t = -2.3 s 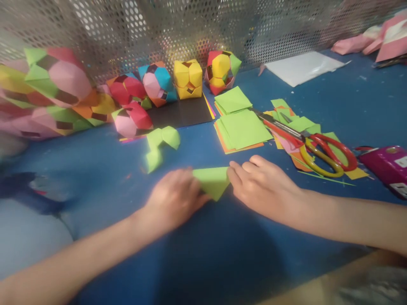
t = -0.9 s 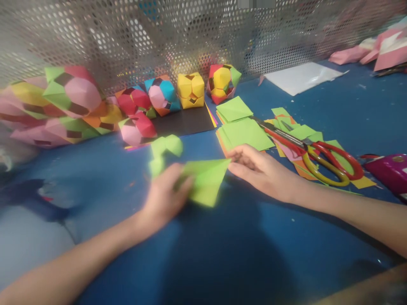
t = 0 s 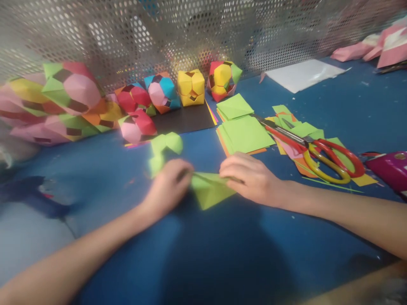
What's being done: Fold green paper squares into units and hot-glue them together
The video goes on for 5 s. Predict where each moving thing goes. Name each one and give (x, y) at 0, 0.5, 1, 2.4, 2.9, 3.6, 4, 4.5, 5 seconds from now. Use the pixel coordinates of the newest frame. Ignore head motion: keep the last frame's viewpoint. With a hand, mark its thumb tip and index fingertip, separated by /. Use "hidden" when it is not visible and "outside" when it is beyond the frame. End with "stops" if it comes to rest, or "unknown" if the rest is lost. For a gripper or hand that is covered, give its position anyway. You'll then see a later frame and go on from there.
green origami paper square: (210, 188) (215, 192) (212, 193) (212, 194) (212, 194) (218, 195) (219, 195) (224, 196) (218, 194)
left hand: (187, 175)/(193, 174) (191, 176)/(194, 177) (192, 176)/(195, 181) (198, 180)/(194, 181) (193, 185)/(202, 181) (217, 207)/(205, 201) (217, 205)/(208, 198) (214, 206)/(215, 195) (212, 207)/(202, 189)
right hand: (224, 177)/(222, 182) (225, 185)/(213, 186) (227, 196)/(226, 200) (229, 222)/(222, 212) (227, 224)/(225, 213) (227, 214)/(241, 216) (229, 206)/(236, 200) (238, 202)/(239, 194) (236, 217)/(235, 192)

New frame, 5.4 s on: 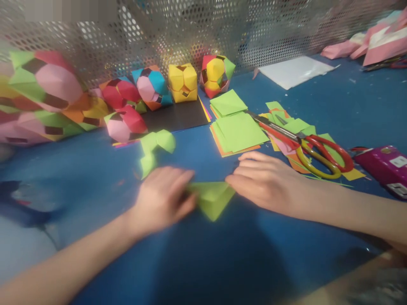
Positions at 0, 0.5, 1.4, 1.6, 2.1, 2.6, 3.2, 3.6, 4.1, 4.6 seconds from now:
green origami paper square: (213, 197) (208, 192) (213, 206) (212, 207) (212, 207) (212, 210) (214, 205) (212, 200) stops
left hand: (195, 195)/(194, 178) (185, 190)/(190, 187) (191, 196)/(202, 196) (194, 201)/(202, 200) (192, 199)/(194, 198) (191, 198)/(195, 195) (186, 197)/(195, 193) (186, 195)/(193, 190) stops
right hand: (234, 182)/(241, 192) (220, 178)/(218, 151) (223, 188)/(218, 197) (222, 194)/(220, 200) (227, 193)/(229, 199) (219, 194)/(215, 196) (221, 188)/(230, 199) (217, 184)/(230, 194) (214, 182)/(235, 185) (214, 182)/(236, 183)

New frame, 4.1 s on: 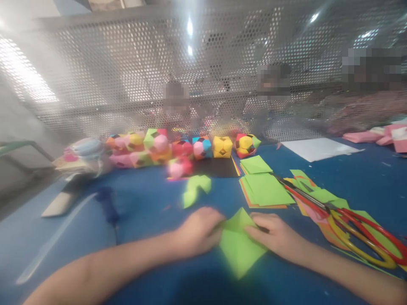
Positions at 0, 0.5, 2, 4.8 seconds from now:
green origami paper square: (240, 242) (241, 241) (241, 239) (239, 213)
right hand: (245, 226)/(265, 236) (245, 225)/(267, 233) (246, 224)/(265, 233) (240, 201)/(255, 206)

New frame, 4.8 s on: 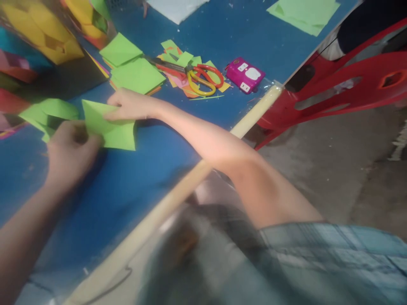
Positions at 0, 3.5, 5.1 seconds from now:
green origami paper square: (111, 127) (94, 134) (98, 139)
right hand: (106, 116)/(118, 110) (95, 116)/(106, 115) (98, 126)/(91, 129)

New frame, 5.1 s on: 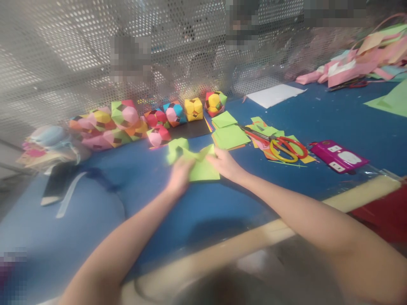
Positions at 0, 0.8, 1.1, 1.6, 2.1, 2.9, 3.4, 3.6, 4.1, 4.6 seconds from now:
green origami paper square: (202, 164) (206, 171) (202, 171) (206, 174) (204, 170) (202, 169) (205, 172) stops
right hand: (207, 157)/(201, 157) (201, 158)/(205, 161) (203, 162)/(203, 162) (203, 161)/(204, 163) (206, 162)/(203, 167) (208, 165)/(203, 168) (204, 164)/(205, 166) (204, 163)/(206, 167) (205, 164)/(207, 167) (206, 163)/(204, 164)

